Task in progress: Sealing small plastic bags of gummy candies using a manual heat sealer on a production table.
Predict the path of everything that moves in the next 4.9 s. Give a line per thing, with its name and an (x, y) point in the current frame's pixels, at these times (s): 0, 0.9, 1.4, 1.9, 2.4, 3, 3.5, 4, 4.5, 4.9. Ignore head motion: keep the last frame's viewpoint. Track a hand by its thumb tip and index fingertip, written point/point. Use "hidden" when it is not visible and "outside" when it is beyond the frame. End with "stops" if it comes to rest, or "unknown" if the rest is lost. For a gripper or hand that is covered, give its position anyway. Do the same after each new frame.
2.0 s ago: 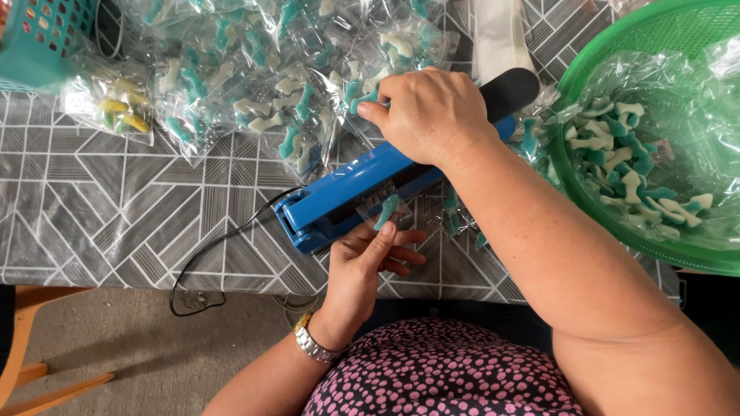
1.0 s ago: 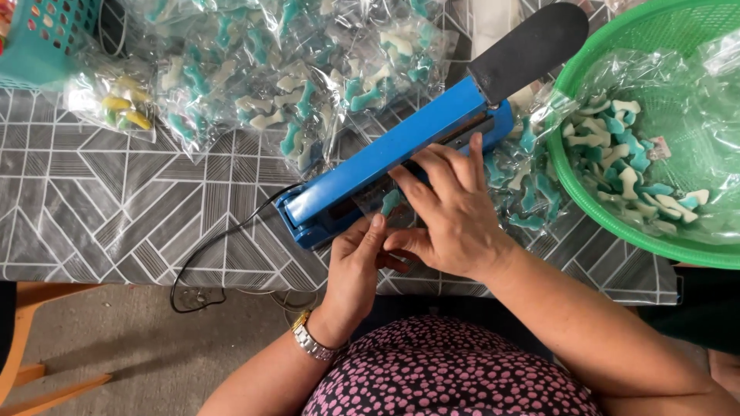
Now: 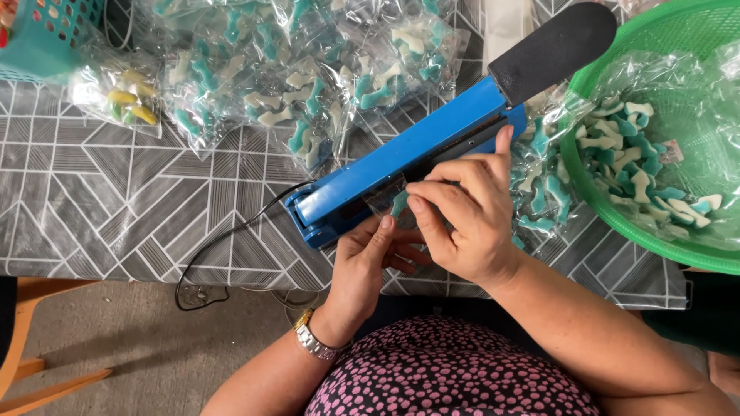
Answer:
clear plastic sleeve with teal gummy: (391, 199) (393, 201) (423, 201) (441, 206) (424, 207) (477, 240) (461, 237) (448, 230) (450, 226) (455, 228)
teal and white gummy candy: hidden hidden hidden hidden hidden hidden hidden hidden (611, 153) (493, 219)
left hand: (391, 218)/(410, 214) (388, 215)/(412, 215) (425, 241)/(430, 225) (427, 233)/(427, 229) (434, 226)/(446, 212) (469, 250)/(467, 237) (444, 223)/(451, 238) (443, 222)/(449, 242) (452, 229)/(466, 203) (457, 236)/(468, 201)
right hand: (410, 193)/(408, 186) (382, 179)/(395, 180) (432, 203)/(431, 193) (452, 218)/(460, 192) (432, 254)/(447, 217) (485, 250)/(489, 238) (636, 174)/(637, 163) (662, 204)/(627, 182) (634, 178)/(638, 146) (536, 220)/(497, 196)

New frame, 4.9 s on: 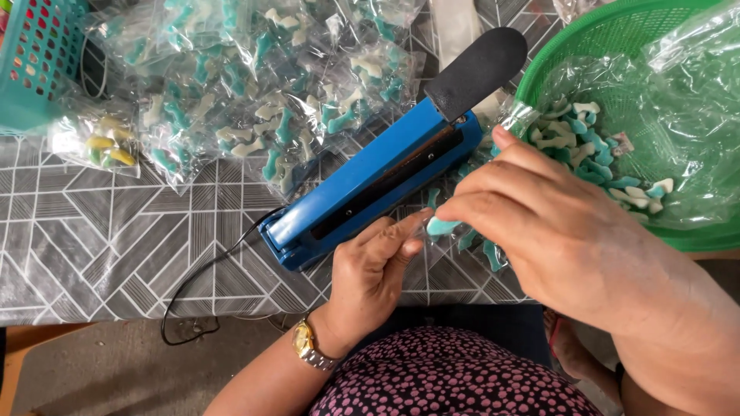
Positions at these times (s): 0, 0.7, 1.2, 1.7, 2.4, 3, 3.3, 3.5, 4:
clear plastic sleeve with teal gummy: (415, 237) (415, 239) (421, 219) (402, 202) (400, 242) (400, 252) (406, 258) (407, 256) (403, 229)
teal and white gummy candy: (443, 225) (425, 241) (423, 241) (412, 232) (420, 248) (422, 248) (422, 254) (414, 252) hidden
left hand: (417, 244)/(425, 210) (433, 265)/(414, 199) (421, 256)/(414, 244) (413, 246)/(407, 229) (403, 243)/(399, 237) (398, 248)/(396, 247) (386, 259)/(394, 246) (372, 258)/(387, 246) (410, 262)/(388, 213)
right hand: (482, 222)/(443, 203) (447, 224)/(437, 225) (440, 226)/(470, 156) (404, 248)/(405, 211) (417, 268)/(426, 257) (410, 270)/(415, 256) (414, 272)/(407, 254) (410, 271)/(409, 252) (418, 259)/(418, 259)

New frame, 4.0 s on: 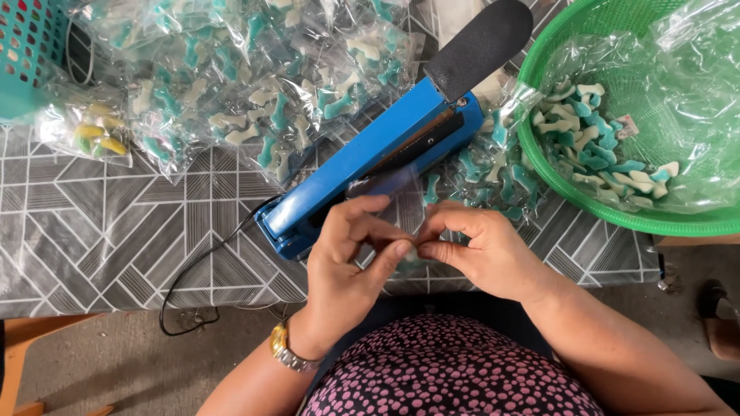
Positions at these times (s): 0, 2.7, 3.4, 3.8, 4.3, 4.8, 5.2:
clear plastic sleeve with teal gummy: (402, 217) (353, 217) stops
left hand: (409, 250)/(386, 201) (363, 234)/(392, 228) (377, 242)/(385, 222) (374, 237)/(381, 215) stops
right hand: (418, 248)/(418, 248) (413, 35)/(429, 38) (442, 44)/(439, 54) (434, 41)/(431, 47) stops

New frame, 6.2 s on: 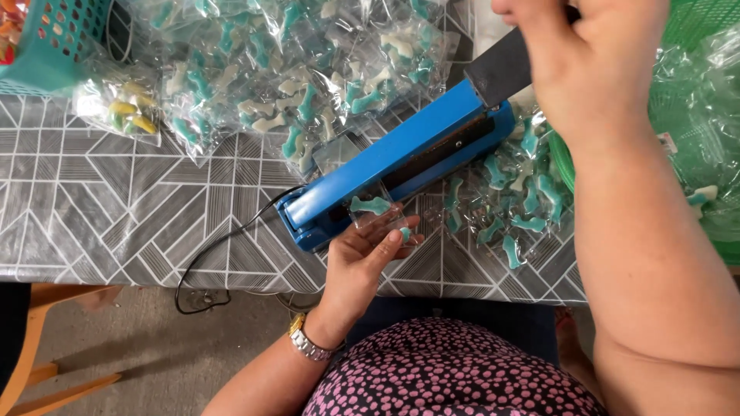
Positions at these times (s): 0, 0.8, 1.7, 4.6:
clear plastic sleeve with teal gummy: (375, 209) (363, 209) (368, 205) (388, 217)
left hand: (400, 235)/(403, 209) (388, 234)/(394, 225) (378, 236)/(384, 224) (390, 232)/(395, 217)

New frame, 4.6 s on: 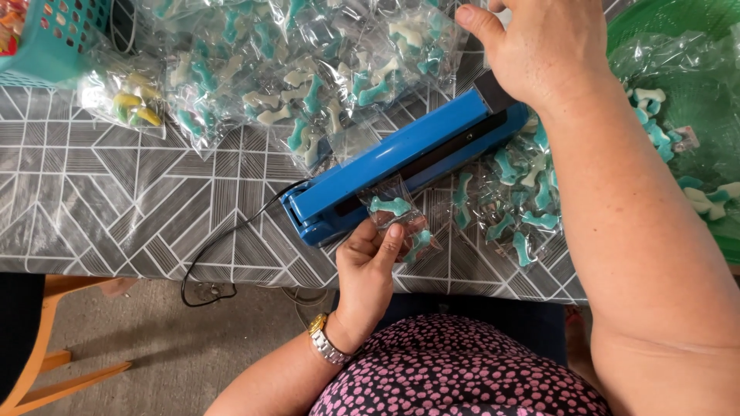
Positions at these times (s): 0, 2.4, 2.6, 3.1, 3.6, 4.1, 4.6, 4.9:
blue heat sealer with black handle: (407, 161) hidden (441, 137) (421, 158) (416, 162) stops
left hand: (397, 229)/(403, 213) (408, 226)/(412, 211) (413, 227)/(413, 225) (412, 235)/(412, 229) (404, 233)/(407, 218) (406, 242)/(408, 223) (404, 253)/(404, 215) (398, 243)/(399, 212)

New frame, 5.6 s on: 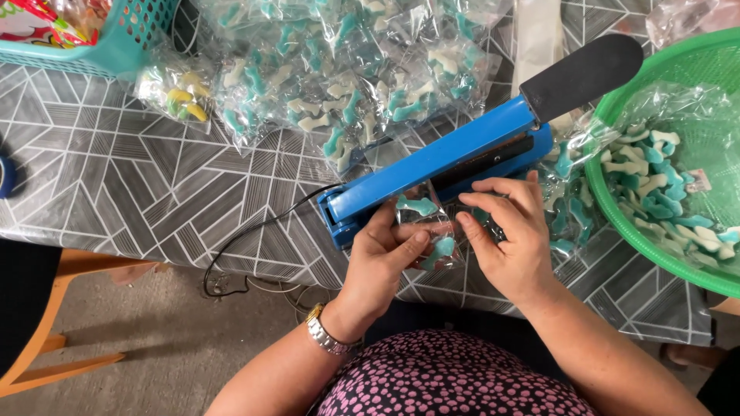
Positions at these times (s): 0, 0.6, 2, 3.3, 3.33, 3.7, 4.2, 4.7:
clear plastic sleeve with teal gummy: (423, 220) (439, 226) (457, 275) (484, 246) (484, 246) (482, 240) stops
teal and white gummy candy: (416, 206) (438, 226) hidden hidden hidden hidden hidden hidden
left hand: (424, 235)/(410, 192) (444, 254)/(425, 196) (475, 250)/(471, 255) (480, 237)/(491, 216) (480, 237)/(490, 217) (480, 239)/(489, 218) (476, 230)/(485, 210) (476, 233)/(487, 209)
right hand: (459, 213)/(461, 196) (463, 213)/(454, 200) (621, 205)/(615, 204) (506, 223)/(511, 187) (509, 222)/(506, 188) (511, 223)/(510, 206) (515, 195)/(525, 177) (499, 212)/(510, 191)

